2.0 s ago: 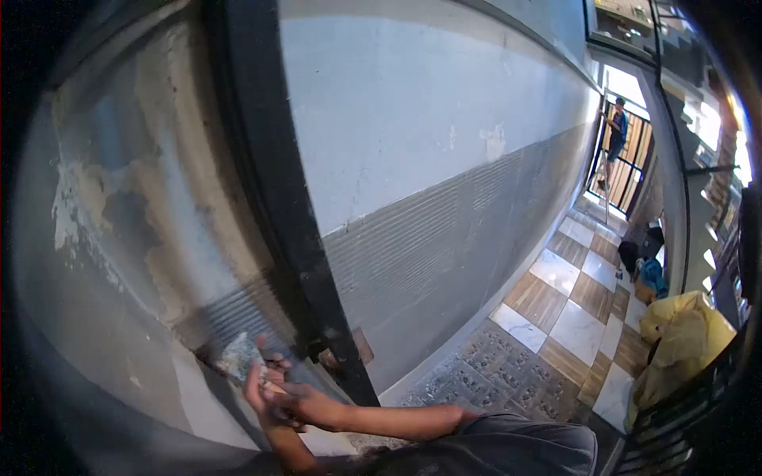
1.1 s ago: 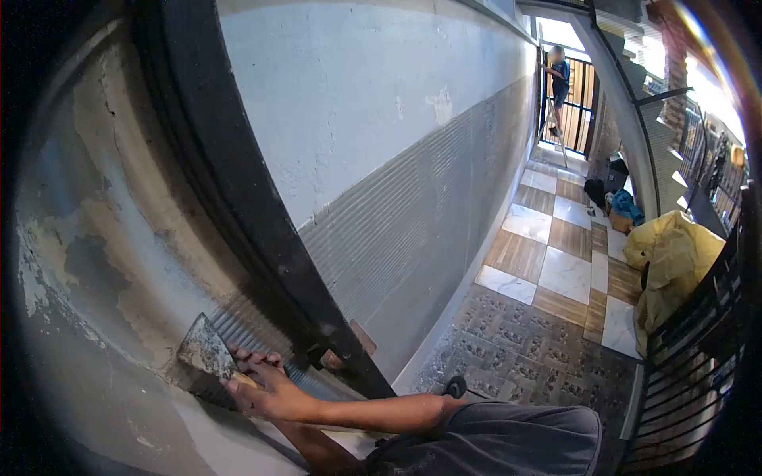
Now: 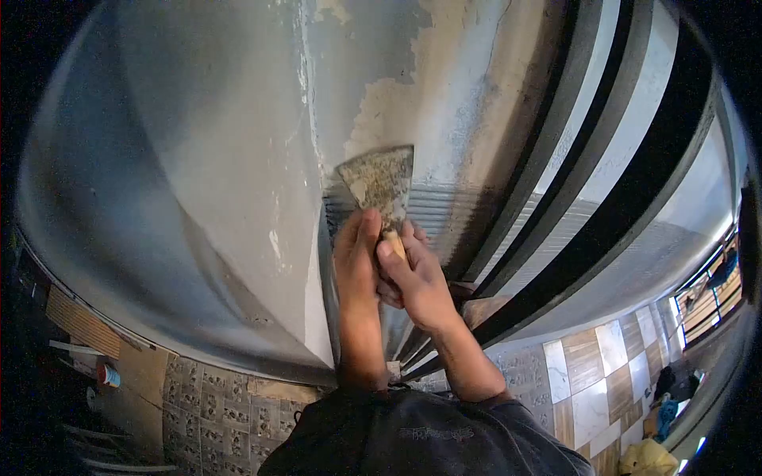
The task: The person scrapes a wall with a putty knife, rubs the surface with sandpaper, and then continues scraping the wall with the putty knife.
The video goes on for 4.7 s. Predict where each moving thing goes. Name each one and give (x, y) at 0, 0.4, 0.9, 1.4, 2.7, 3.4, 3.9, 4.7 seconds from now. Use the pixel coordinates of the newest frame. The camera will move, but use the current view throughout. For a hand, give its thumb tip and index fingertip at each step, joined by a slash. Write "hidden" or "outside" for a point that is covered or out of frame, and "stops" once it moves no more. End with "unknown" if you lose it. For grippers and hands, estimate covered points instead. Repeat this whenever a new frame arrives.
putty knife with wooden handle: (388, 217) (386, 222) (386, 219) (391, 213) (383, 228) (372, 213) (387, 218) (391, 217)
left hand: (364, 212)/(384, 218) (368, 199)/(377, 204) (373, 201)/(379, 197) (376, 196)/(383, 191) (368, 204)/(399, 214) (358, 182)/(395, 195) (375, 185)/(409, 201) (380, 184)/(409, 200)
right hand: (385, 240)/(377, 247) (419, 215)/(374, 259) (423, 205)/(385, 248) (426, 202)/(390, 247) (413, 222)/(378, 260) (404, 200)/(366, 239) (418, 211)/(385, 253) (422, 208)/(386, 249)

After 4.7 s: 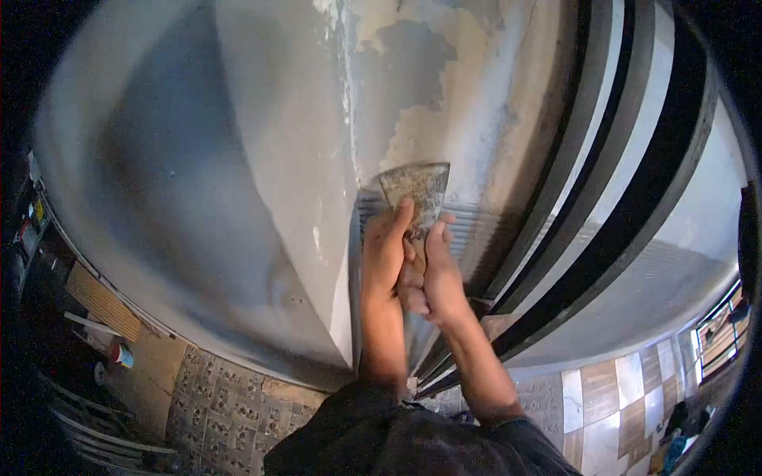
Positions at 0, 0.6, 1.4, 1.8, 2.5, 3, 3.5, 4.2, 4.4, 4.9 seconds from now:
putty knife with wooden handle: (417, 228) (417, 232) (447, 279) (450, 241) (432, 232) (429, 209) (434, 218) (438, 193) (446, 210) (435, 203)
left hand: (409, 199)/(434, 215) (405, 202)/(421, 227) (434, 256)/(455, 265) (456, 267)/(439, 212) (430, 255)/(417, 214) (436, 247)/(411, 195) (420, 226)/(425, 224) (453, 223)/(482, 204) (467, 220)/(468, 216) (487, 210)/(458, 214)
right hand: (445, 223)/(411, 257) (444, 226)/(409, 257) (457, 299)/(441, 315) (453, 297)/(463, 270) (441, 283)/(452, 256) (444, 261)/(458, 236) (460, 250)/(478, 242) (459, 234)/(483, 227) (468, 245)/(490, 242) (489, 247)/(481, 235)

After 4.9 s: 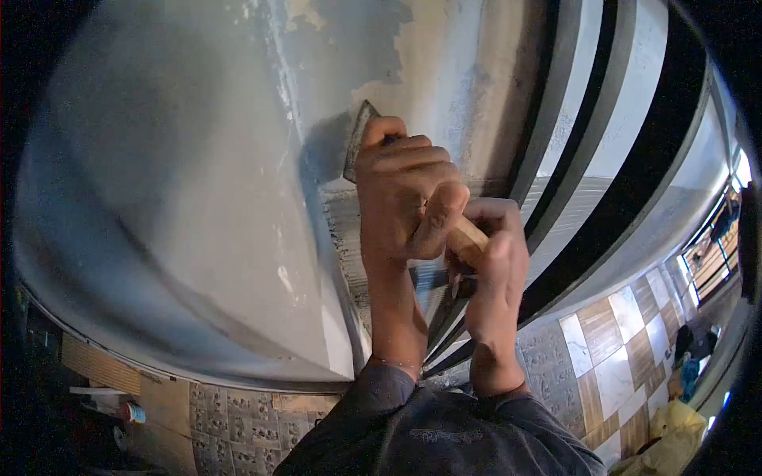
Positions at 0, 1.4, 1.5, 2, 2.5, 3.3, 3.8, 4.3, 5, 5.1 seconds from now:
putty knife with wooden handle: (410, 190) (389, 183) (388, 184) (404, 187) (401, 184) (402, 175) (414, 198) (440, 332) (501, 374) (500, 362)
left hand: (478, 188)/(438, 196) (454, 148)/(436, 178) (440, 147)/(425, 177) (458, 171)/(438, 189) (457, 167)/(440, 186) (461, 158)/(441, 181) (472, 203)/(450, 217) (473, 335)/(450, 332) (519, 379)/(499, 373) (515, 363)/(494, 360)
right hand: (487, 232)/(469, 215) (558, 222)/(500, 162) (585, 251)/(524, 186) (554, 217)/(498, 187) (621, 319)/(561, 245) (558, 207)/(512, 231) (478, 229)/(468, 224) (451, 350)/(456, 343) (502, 396)/(509, 386) (503, 384)/(510, 374)

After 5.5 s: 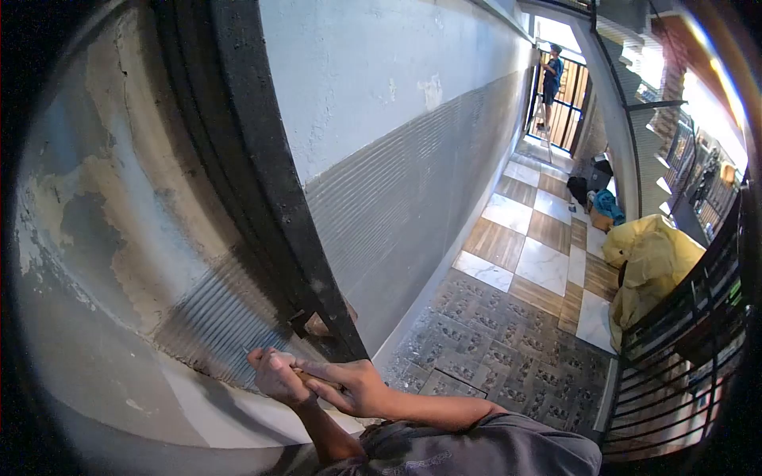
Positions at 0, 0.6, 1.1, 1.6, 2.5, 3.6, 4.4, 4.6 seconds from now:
right hand: (317, 385)/(308, 365) (318, 392)/(310, 376) (321, 392)/(312, 376) (322, 394)/(314, 379) (325, 399)/(313, 380) (318, 397)/(307, 376) (317, 403)/(307, 383) (317, 404)/(307, 384)

